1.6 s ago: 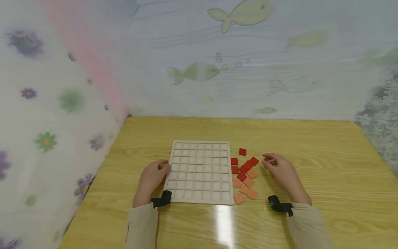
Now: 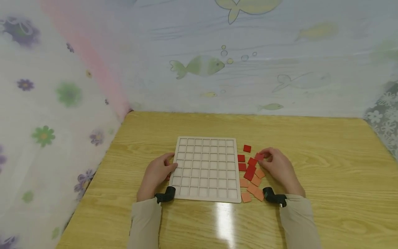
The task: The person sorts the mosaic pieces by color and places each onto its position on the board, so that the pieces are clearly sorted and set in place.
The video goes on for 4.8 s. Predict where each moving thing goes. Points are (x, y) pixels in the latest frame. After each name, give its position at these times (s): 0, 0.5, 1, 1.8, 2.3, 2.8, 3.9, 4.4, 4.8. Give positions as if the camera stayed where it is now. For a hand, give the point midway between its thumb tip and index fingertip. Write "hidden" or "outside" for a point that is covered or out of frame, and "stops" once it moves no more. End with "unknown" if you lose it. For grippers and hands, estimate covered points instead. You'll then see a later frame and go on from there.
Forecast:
red square mosaic tile: (259, 157) (258, 156) (262, 149) (240, 150) (225, 156) (214, 159) (197, 154) (191, 153) (187, 153)
right hand: (258, 158) (258, 155) (261, 149) (239, 150) (224, 155) (212, 159) (195, 153) (190, 152) (186, 153)

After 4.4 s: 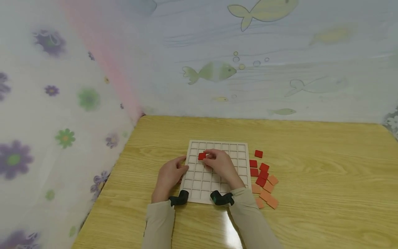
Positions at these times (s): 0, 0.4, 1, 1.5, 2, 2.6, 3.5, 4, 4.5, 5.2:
red square mosaic tile: (202, 156) (198, 157) (196, 158) (195, 159) stops
right hand: (201, 156) (197, 156) (195, 157) (195, 158) (195, 158) (194, 158) (194, 159) (193, 157) (196, 160) (213, 160)

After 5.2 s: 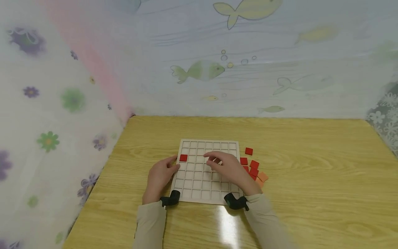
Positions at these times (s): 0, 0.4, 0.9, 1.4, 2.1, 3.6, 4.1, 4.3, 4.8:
right hand: (204, 159) (220, 155) (234, 154) (252, 152) (256, 159) (252, 162) stops

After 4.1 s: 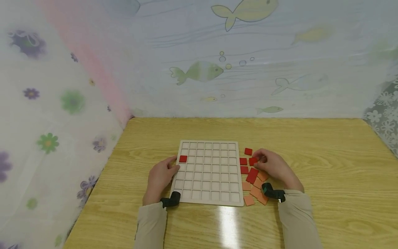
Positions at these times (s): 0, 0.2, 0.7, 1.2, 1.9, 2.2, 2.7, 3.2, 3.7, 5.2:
red square mosaic tile: (253, 161) (253, 160) (253, 160) (254, 157) (251, 152) (249, 151) (244, 151) (238, 152) (231, 156) (216, 163)
right hand: (252, 161) (252, 160) (251, 160) (252, 156) (248, 152) (246, 151) (241, 151) (235, 153) (229, 156) (214, 163)

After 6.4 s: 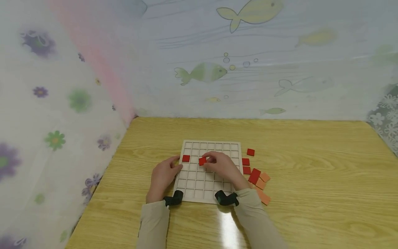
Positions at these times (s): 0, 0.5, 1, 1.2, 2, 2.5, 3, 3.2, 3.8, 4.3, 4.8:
red square mosaic tile: (203, 161) (201, 160) (197, 160) (196, 160) (198, 159) (197, 158) stops

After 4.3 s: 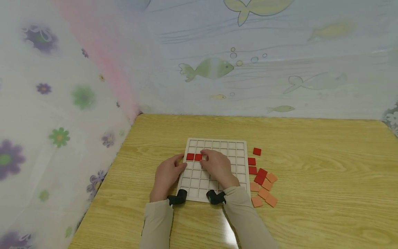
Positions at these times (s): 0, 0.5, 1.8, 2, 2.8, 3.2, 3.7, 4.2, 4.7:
right hand: (199, 156) (198, 156) (227, 141) (232, 140) (255, 143) (256, 147) (256, 149) stops

